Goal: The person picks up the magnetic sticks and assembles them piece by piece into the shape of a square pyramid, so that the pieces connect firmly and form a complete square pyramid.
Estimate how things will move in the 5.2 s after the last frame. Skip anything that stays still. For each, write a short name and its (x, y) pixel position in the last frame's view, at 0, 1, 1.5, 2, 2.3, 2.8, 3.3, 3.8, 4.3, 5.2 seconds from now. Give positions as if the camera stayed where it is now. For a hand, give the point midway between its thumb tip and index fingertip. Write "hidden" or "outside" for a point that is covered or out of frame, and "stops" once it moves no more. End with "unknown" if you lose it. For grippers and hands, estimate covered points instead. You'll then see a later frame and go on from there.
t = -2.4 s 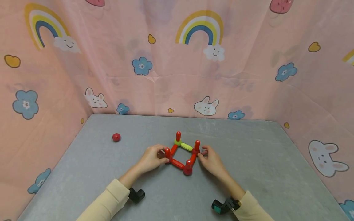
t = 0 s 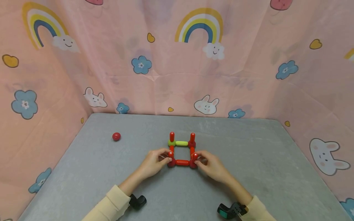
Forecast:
left hand: (177, 157) (184, 152) (184, 151) (174, 137) (177, 135) (180, 137) (182, 140) stops
right hand: (199, 158) (194, 154) (194, 153) (201, 139) (198, 136) (196, 137) (194, 142) (193, 143) (194, 142) (198, 145)

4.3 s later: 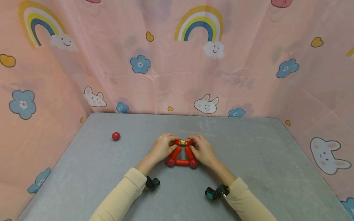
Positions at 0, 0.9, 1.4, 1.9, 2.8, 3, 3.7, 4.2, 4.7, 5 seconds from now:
red magnetic ball: (116, 136) (116, 136) (116, 136) (116, 136) (115, 136) (116, 136) (123, 133) (143, 131) (164, 136) (174, 140)
left hand: (184, 142) (184, 142) (178, 141) (158, 133) (126, 131) (124, 133) (131, 132) (151, 131) (172, 136) (181, 139)

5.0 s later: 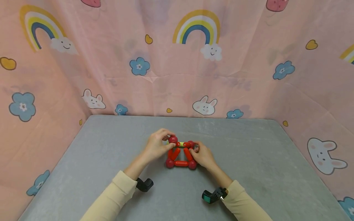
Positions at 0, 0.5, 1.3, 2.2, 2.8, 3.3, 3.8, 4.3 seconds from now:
red and green magnetic stick frame: (181, 154) (181, 154) (181, 154) (182, 155) (181, 154) (181, 154) (182, 152) (183, 145)
red magnetic ball: (173, 141) (181, 142) (181, 144) (182, 145) (181, 144) (181, 144) (182, 142) (183, 135)
left hand: (180, 140) (187, 142) (189, 144) (187, 144) (174, 155) (174, 158) (176, 155) (177, 148)
right hand: (196, 146) (196, 145) (196, 146) (197, 146) (199, 155) (197, 158) (198, 156) (198, 149)

